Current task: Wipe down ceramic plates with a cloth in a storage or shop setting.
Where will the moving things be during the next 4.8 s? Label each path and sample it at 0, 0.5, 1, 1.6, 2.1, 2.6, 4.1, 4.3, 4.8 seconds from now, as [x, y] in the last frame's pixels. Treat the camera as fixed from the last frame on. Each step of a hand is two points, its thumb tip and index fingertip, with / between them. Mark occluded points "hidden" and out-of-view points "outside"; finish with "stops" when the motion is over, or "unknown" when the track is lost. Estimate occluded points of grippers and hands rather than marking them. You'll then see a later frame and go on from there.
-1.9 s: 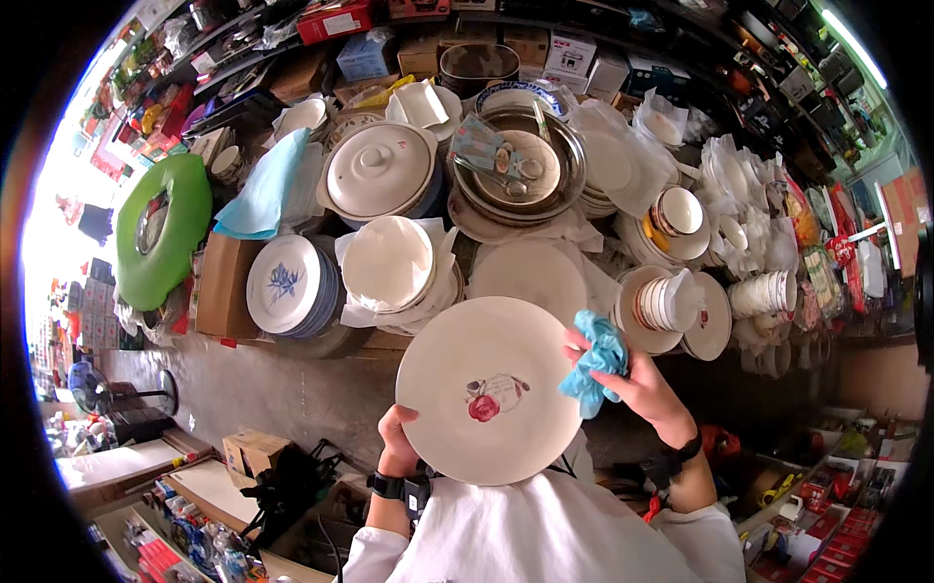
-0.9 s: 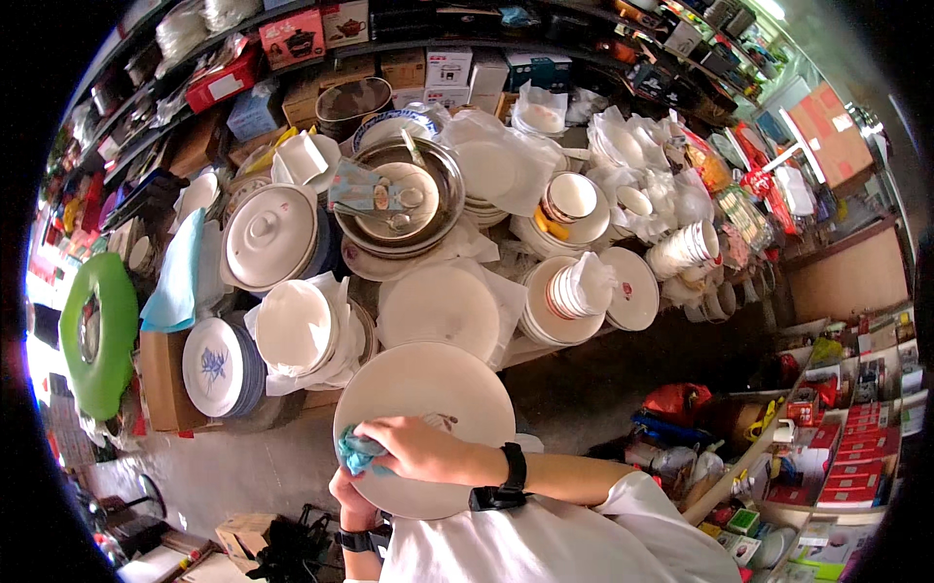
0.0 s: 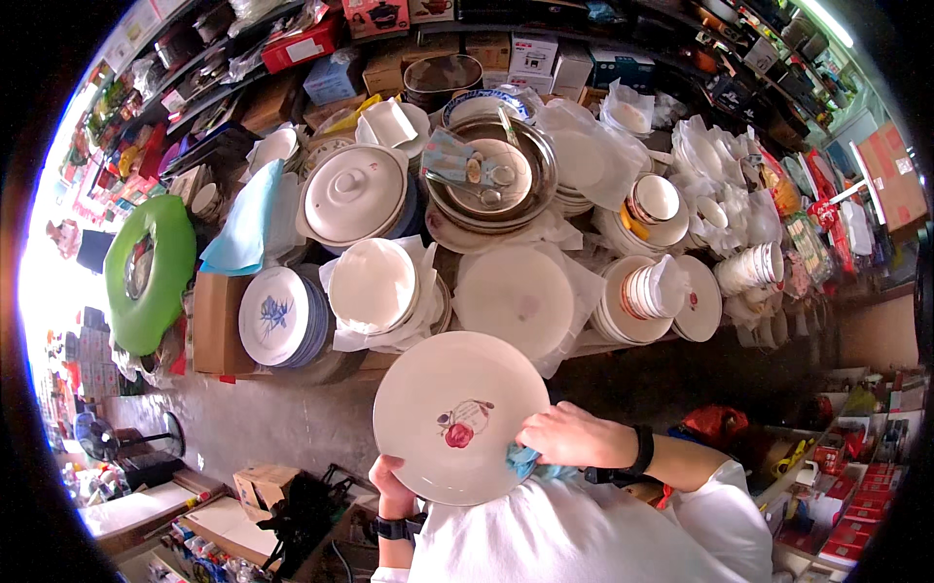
white plate with rose print: [461, 418] [482, 405] [491, 402] [494, 400] [497, 400] [505, 399] [659, 381] [684, 379] [703, 392]
blue cleaning cloth: [525, 461] [516, 340] [418, 403] [438, 381] [520, 340] [577, 447] [712, 410] [725, 404] [737, 426]
left hand: [391, 462]/[409, 435] [403, 437]/[426, 408] [405, 423]/[429, 400] [416, 423]/[440, 393] [421, 418]/[446, 394] [424, 406]/[450, 392] [599, 386]/[611, 377] [641, 376]/[647, 369] [659, 336]/[645, 334]
right hand: [537, 460]/[530, 446] [538, 349]/[533, 333] [436, 409]/[429, 385] [460, 380]/[448, 362] [539, 349]/[532, 323] [582, 451]/[578, 428] [706, 407]/[692, 398] [719, 401]/[712, 397] [731, 420]/[729, 414]

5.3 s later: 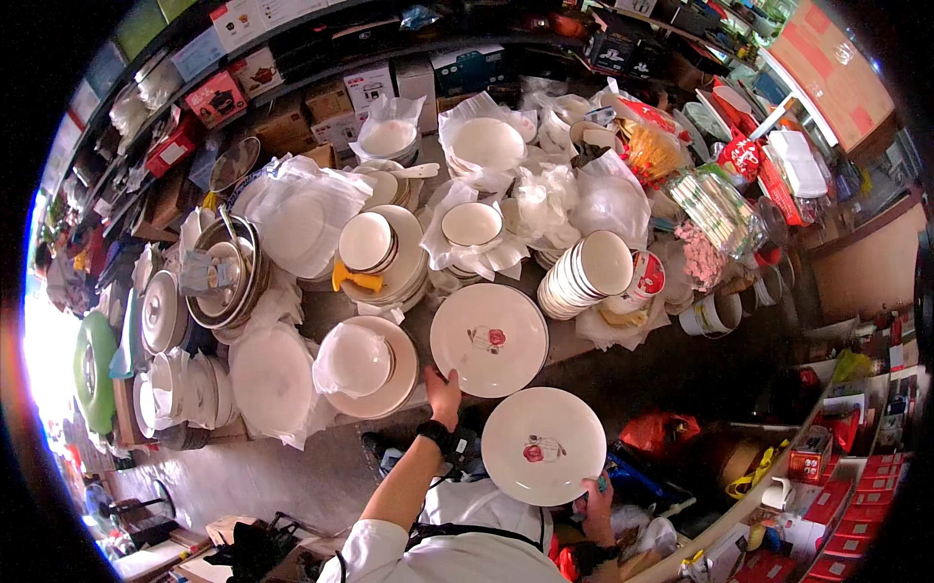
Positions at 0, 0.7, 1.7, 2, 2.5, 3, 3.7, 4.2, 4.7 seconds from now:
white plate with rose print: [544, 446] [540, 446] [544, 442] [547, 443] [548, 442] [517, 381] [489, 349] [488, 339] [487, 338]
blue cleaning cloth: [600, 487] [596, 485] [597, 481] [598, 485] [605, 481] [578, 425] [550, 395] [547, 389] [548, 388]
white plate with rose print: [489, 340] [488, 341] [492, 338] [497, 334] [495, 328] [472, 292] [472, 292] hidden hidden
left hand: [453, 372]/[441, 366] [455, 371]/[437, 360] [439, 361]/[432, 356] [435, 355]/[429, 354] [436, 354]/[429, 355] [439, 353]/[433, 356] [450, 376]/[436, 362] [447, 365]/[431, 357] [450, 364]/[433, 356]
right hand: [585, 482]/[587, 474] [579, 483]/[581, 475] [582, 478]/[585, 471] [583, 481]/[587, 473] [589, 478]/[598, 467] [566, 412]/[570, 401] [537, 381]/[539, 374] [536, 376]/[546, 368] [536, 378]/[545, 368]

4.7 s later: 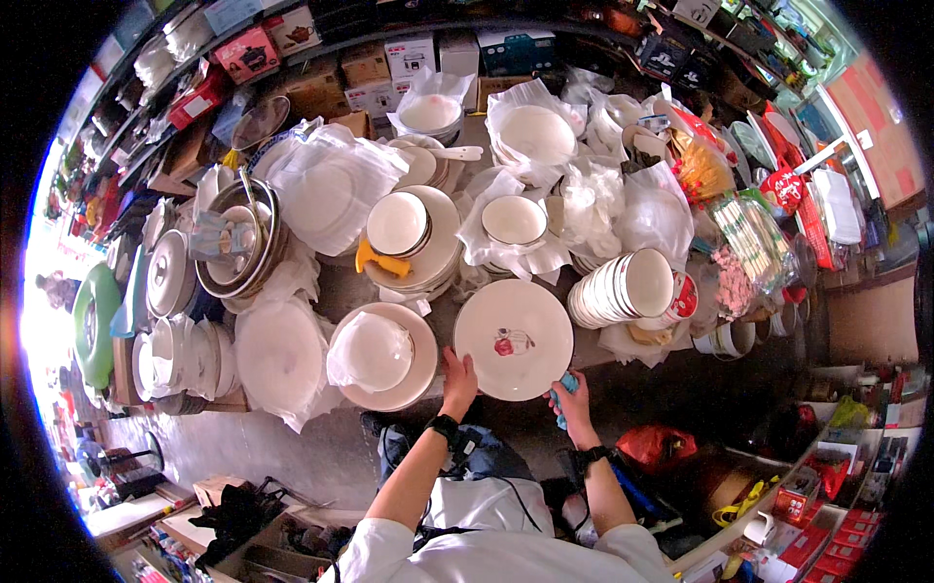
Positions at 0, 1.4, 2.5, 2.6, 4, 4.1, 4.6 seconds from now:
blue cleaning cloth: [563, 395] [512, 447] [356, 399] [355, 399] [333, 382] [334, 384] [319, 398]
left hand: [468, 357]/[450, 347] [348, 487]/[352, 496] [242, 489]/[249, 490] [241, 487]/[248, 487] [230, 437]/[238, 439] [231, 431]/[240, 433] [270, 407]/[281, 407]
right hand: [553, 383]/[563, 373] [499, 447]/[493, 436] [341, 391]/[352, 392] [341, 392]/[352, 392] [331, 359]/[335, 361] [331, 361]/[336, 364] [325, 363]/[330, 366]

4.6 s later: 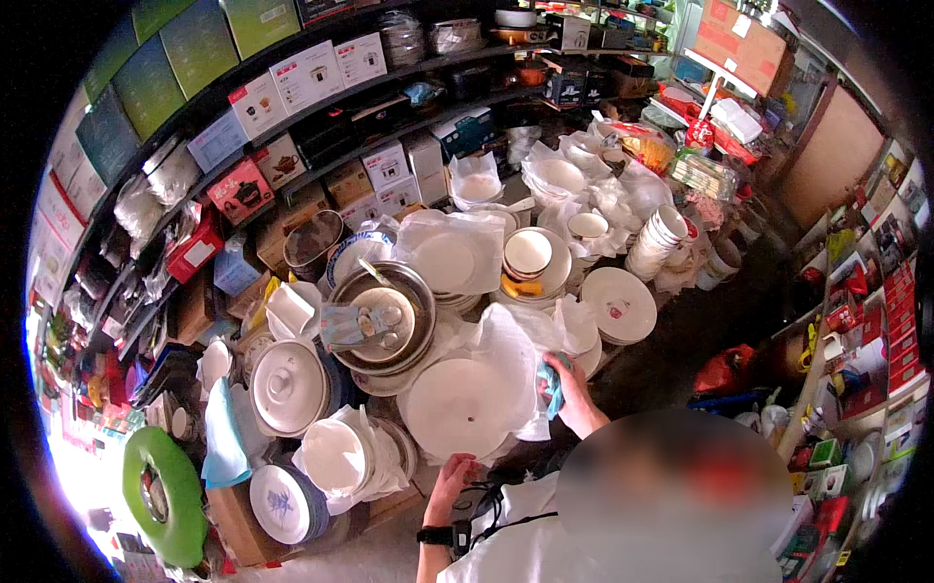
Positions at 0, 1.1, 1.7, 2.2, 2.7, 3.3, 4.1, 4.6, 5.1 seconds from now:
blue cleaning cloth: [550, 385] [625, 287] [674, 382] [691, 356] [645, 301] [653, 325] [658, 341] [658, 343] [637, 308]
white foam wrapping sheet: [511, 367] [557, 255] [611, 357] [650, 380] [620, 322] [607, 318] [616, 310] [615, 311] [605, 319]
left hand: [466, 464]/[474, 462] [465, 466]/[472, 463] [506, 401]/[536, 391] [607, 392]/[602, 389] [593, 348]/[597, 351] [587, 344]/[588, 351] [596, 338]/[572, 323] [609, 341]/[591, 314] [581, 343]/[560, 336]
right hand: [547, 350]/[547, 355] [626, 257]/[623, 263] [663, 365]/[660, 366] [680, 344]/[676, 349] [640, 296]/[641, 286] [646, 315]/[651, 309] [654, 325]/[655, 324] [651, 337]/[649, 333] [631, 307]/[634, 299]

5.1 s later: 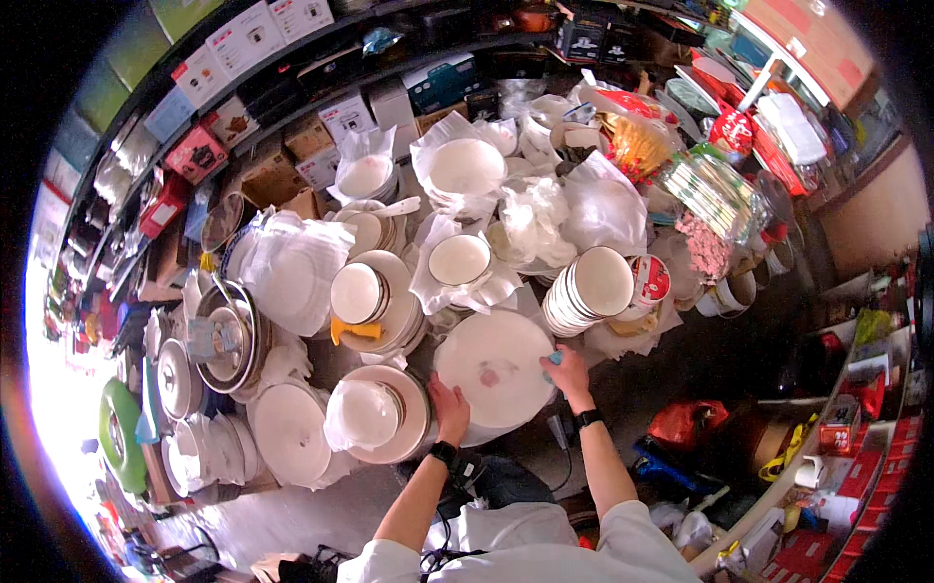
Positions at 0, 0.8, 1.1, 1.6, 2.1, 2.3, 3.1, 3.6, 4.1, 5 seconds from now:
blue cleaning cloth: [553, 361] [557, 359] [561, 356] [563, 360] [561, 362] [561, 363] [570, 366] [579, 394] [505, 450] [246, 557]
left hand: [457, 390]/[434, 374] [457, 388]/[443, 377] [457, 386]/[443, 379] [458, 387]/[443, 380] [457, 388]/[443, 381] [456, 386]/[442, 379] [467, 386]/[431, 369] [487, 405]/[449, 377] [490, 479]/[490, 460] [260, 567]/[242, 549]
right hand: [542, 360]/[557, 346] [547, 358]/[558, 339] [549, 357]/[559, 339] [551, 357]/[560, 342] [549, 358]/[558, 343] [551, 358]/[560, 344] [559, 353]/[563, 347] [568, 373]/[575, 368] [496, 431]/[496, 423] [242, 559]/[230, 542]

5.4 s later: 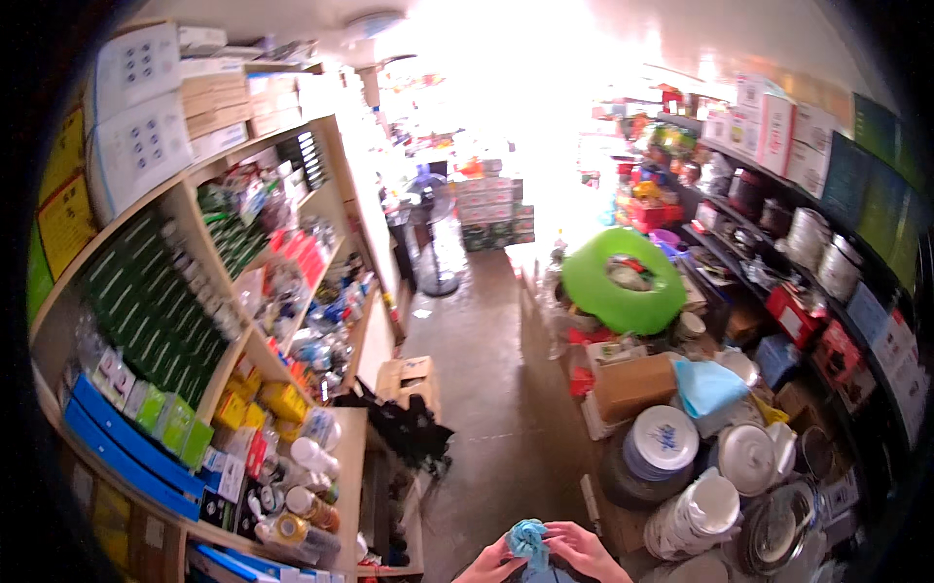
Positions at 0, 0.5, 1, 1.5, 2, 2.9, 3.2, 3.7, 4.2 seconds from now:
blue cleaning cloth: [528, 544] [502, 468] [510, 379] [478, 326] [468, 273] hidden hidden [493, 196] [485, 200]
left hand: [528, 557]/[528, 530] [495, 477]/[497, 462] [504, 380]/[510, 375] [474, 319]/[483, 327] [464, 265]/[475, 274] [504, 224]/[509, 229] [510, 217]/[513, 221] [489, 186]/[496, 188] [480, 197]/[480, 197]
right hand: [552, 544]/[547, 529] [551, 425]/[530, 430] [566, 335]/[549, 340] [524, 283]/[513, 289] [473, 268]/[471, 272] [520, 229]/[521, 229] [523, 238]/[524, 241] [499, 203]/[501, 209] [493, 199]/[493, 203]

